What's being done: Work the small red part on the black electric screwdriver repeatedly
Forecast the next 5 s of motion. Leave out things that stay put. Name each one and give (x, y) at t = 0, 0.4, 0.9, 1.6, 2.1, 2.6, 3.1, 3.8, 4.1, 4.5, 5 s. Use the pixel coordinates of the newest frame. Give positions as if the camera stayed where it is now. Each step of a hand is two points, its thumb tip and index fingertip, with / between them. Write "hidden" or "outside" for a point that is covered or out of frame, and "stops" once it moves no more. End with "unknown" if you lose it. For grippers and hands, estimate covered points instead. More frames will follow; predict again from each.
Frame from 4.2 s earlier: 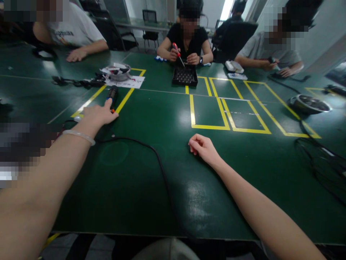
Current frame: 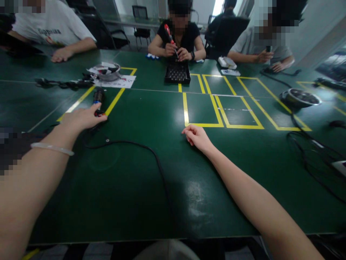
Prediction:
black corded electric screwdriver: (98, 102) (90, 100) (96, 103) (156, 120) (174, 124) (173, 124) (173, 125) (174, 125) (174, 124) (173, 124) (143, 117)
left hand: (109, 116)/(96, 104) (107, 115)/(90, 103) (111, 118)/(101, 108) (162, 137)/(158, 123) (180, 144)/(178, 127) (181, 149)/(178, 128) (181, 148)/(178, 128) (182, 147)/(178, 127) (182, 145)/(178, 127) (178, 144)/(177, 127) (145, 134)/(143, 120)
right hand: (185, 132)/(183, 134) (184, 134)/(182, 136) (184, 134)/(181, 136) (174, 138)/(174, 143) (175, 141)/(180, 145) (182, 140)/(184, 142) (179, 144)/(184, 147) (178, 142)/(183, 148) (177, 140)/(183, 148) (181, 136)/(183, 143) (181, 137)/(182, 141)

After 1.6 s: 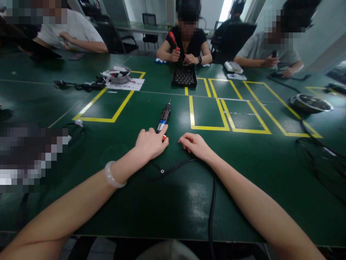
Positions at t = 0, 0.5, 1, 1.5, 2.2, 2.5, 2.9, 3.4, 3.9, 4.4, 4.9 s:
black corded electric screwdriver: (163, 121) (180, 126) (180, 126) (180, 126) (180, 126) (180, 126) (180, 126) (151, 118) (115, 105) (111, 103) (125, 110)
left hand: (169, 138)/(165, 125) (186, 145)/(184, 129) (187, 150)/(184, 130) (187, 150)/(184, 129) (188, 149)/(184, 129) (188, 146)/(185, 129) (184, 146)/(183, 129) (153, 135)/(150, 121) (121, 118)/(115, 106) (120, 117)/(111, 104) (133, 123)/(127, 115)
right hand: (180, 139)/(180, 144) (182, 142)/(186, 147) (189, 142)/(190, 144) (185, 145)/(190, 149) (184, 144)/(189, 150) (183, 141)/(189, 149) (187, 138)/(189, 144) stops

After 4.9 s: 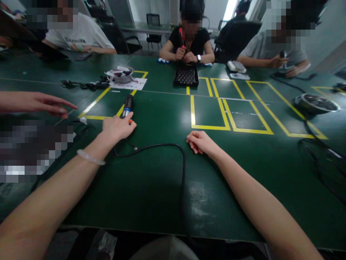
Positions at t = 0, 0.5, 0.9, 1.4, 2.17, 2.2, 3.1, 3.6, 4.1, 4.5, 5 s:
black corded electric screwdriver: (128, 109) (173, 125) (180, 127) (181, 127) (181, 128) (181, 128) (176, 126) (132, 111) (108, 100) (109, 102) (143, 116)
left hand: (135, 121)/(130, 113) (177, 143)/(176, 129) (183, 146)/(184, 131) (187, 154)/(184, 129) (187, 153)/(185, 130) (187, 153)/(185, 130) (178, 146)/(179, 129) (137, 125)/(134, 112) (114, 115)/(107, 102) (114, 113)/(109, 104) (149, 131)/(146, 120)
right hand: (187, 137)/(188, 142) (178, 142)/(181, 147) (179, 143)/(184, 147) (186, 143)/(189, 145) (187, 147)/(188, 148) (187, 146)/(188, 148) (187, 135)/(190, 142) (186, 137)/(189, 143) (186, 140)/(188, 145) (186, 144)/(187, 149) (186, 142)/(186, 143)

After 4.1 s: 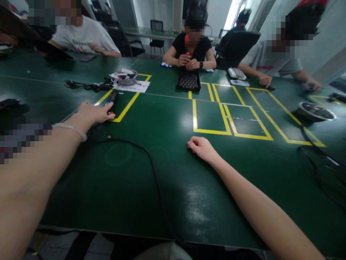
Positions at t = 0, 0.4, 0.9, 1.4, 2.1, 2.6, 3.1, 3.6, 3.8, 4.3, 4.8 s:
black corded electric screwdriver: (111, 102) (112, 104) (146, 119) (184, 131) (185, 132) (184, 132) (184, 132) (154, 120) (136, 111) (115, 102) (125, 107)
left hand: (116, 116)/(110, 103) (117, 115)/(113, 105) (152, 134)/(149, 123) (187, 151)/(188, 138) (191, 156)/(189, 136) (191, 155)/(189, 136) (188, 153)/(188, 137) (156, 137)/(155, 124) (140, 126)/(137, 114) (121, 116)/(115, 103) (128, 117)/(126, 111)
right hand: (189, 143)/(191, 149) (188, 147)/(190, 152) (189, 146)/(188, 146) (184, 150)/(188, 154) (189, 150)/(194, 154) (186, 150)/(193, 155) (189, 148)/(192, 155) (196, 144)/(196, 150) stops

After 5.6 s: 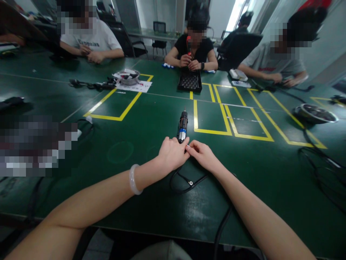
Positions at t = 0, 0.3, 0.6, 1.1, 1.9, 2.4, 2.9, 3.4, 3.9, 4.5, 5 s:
black corded electric screwdriver: (183, 130) (184, 131) (184, 131) (185, 131) (185, 131) (185, 131) (154, 117) (121, 100) (122, 102) (167, 128) (187, 132)
left hand: (190, 149)/(188, 138) (190, 153)/(190, 139) (191, 156)/(187, 134) (188, 156)/(187, 135) (194, 154)/(189, 133) (188, 151)/(188, 134) (156, 132)/(155, 119) (125, 114)/(117, 101) (125, 112)/(121, 105) (170, 144)/(170, 131) (189, 154)/(190, 138)
right hand: (186, 148)/(189, 152) (186, 148)/(190, 152) (193, 149)/(194, 152) (193, 150)/(194, 151) (189, 150)/(192, 154) (192, 144)/(193, 148) (193, 147)/(192, 149) (192, 146)/(192, 150) (192, 147)/(192, 150) (184, 149)/(185, 153) (186, 152)/(190, 154)

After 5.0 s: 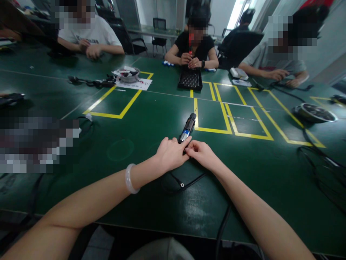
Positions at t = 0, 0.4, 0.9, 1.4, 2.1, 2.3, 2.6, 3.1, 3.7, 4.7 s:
black corded electric screwdriver: (187, 131) (187, 131) (187, 131) (187, 132) (187, 131) (187, 132) (187, 132) (156, 118) (124, 100) (172, 126)
left hand: (189, 152)/(190, 137) (191, 158)/(189, 135) (190, 157)/(189, 134) (190, 157)/(189, 134) (191, 155)/(190, 135) (192, 154)/(191, 136) (188, 152)/(189, 136) (156, 135)/(156, 122) (130, 115)/(124, 102) (176, 145)/(175, 131)
right hand: (186, 150)/(190, 153) (195, 149)/(195, 150) (190, 150)/(191, 152) (188, 150)/(192, 154) (191, 149)/(193, 155) (191, 149)/(194, 155) (192, 144)/(197, 153) (195, 140)/(201, 150) (193, 143)/(200, 152) (183, 148)/(184, 150)

